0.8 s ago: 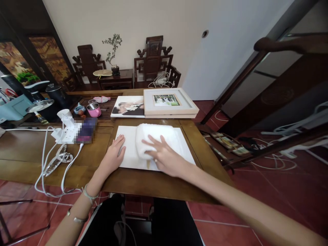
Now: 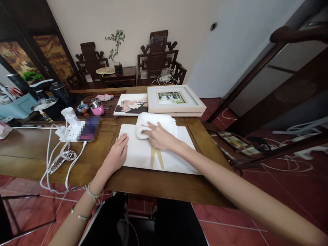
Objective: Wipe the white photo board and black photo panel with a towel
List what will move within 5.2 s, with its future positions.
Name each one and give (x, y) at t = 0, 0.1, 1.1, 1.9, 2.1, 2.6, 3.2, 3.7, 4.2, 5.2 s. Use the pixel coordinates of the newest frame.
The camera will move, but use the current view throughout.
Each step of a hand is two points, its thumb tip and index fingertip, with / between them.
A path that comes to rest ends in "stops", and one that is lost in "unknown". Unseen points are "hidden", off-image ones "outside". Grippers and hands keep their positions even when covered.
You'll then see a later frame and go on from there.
white fluffy towel: (156, 126) (157, 135) (150, 138) (141, 145) (146, 166) (148, 128) (178, 128) (184, 140) (187, 145) (190, 153)
left hand: (127, 145)/(131, 137) (127, 145)/(132, 137) (127, 144)/(131, 136) (113, 136)/(120, 128) (120, 138)/(125, 131) (129, 146)/(132, 139) stops
right hand: (154, 139)/(141, 135) (153, 152)/(140, 146) (144, 155)/(132, 149) (131, 162)/(124, 159) (140, 190)/(132, 185) (143, 138)/(131, 136) (178, 141)/(163, 139) (193, 159)/(174, 158) (193, 166)/(174, 164) (195, 175)/(175, 173)

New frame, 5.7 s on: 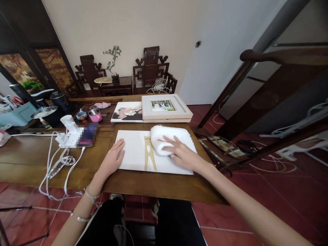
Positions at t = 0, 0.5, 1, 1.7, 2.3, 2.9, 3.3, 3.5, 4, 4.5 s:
white fluffy towel: (172, 140) (181, 160) (171, 139) (159, 143) (157, 169) (145, 150) (146, 149) (143, 137) (146, 151) (139, 131)
left hand: (125, 151)/(127, 142) (124, 150)/(126, 142) (124, 150)/(126, 142) (124, 150)/(126, 142) (125, 150)/(126, 141) (123, 149)/(126, 141) (124, 150)/(127, 142) (120, 146)/(119, 135) (124, 150)/(125, 139) (125, 152)/(127, 143)
right hand: (175, 155)/(160, 152) (185, 183)/(167, 179) (169, 152)/(157, 146) (160, 158)/(145, 154) (153, 194)/(138, 185) (138, 167)/(129, 160) (140, 164)/(131, 160) (132, 151)/(126, 146) (146, 166)/(134, 161) (136, 138)/(126, 137)

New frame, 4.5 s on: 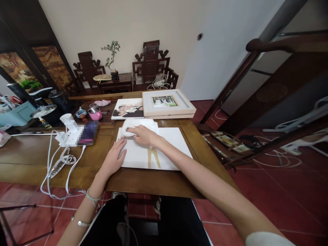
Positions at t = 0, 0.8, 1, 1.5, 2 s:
white fluffy towel: (140, 128) (176, 135) (170, 127) (194, 177) (171, 129)
right hand: (138, 136)/(127, 134) (185, 150)/(168, 150) (176, 137)/(161, 137) (213, 203)/(189, 205) (170, 142)/(157, 138)

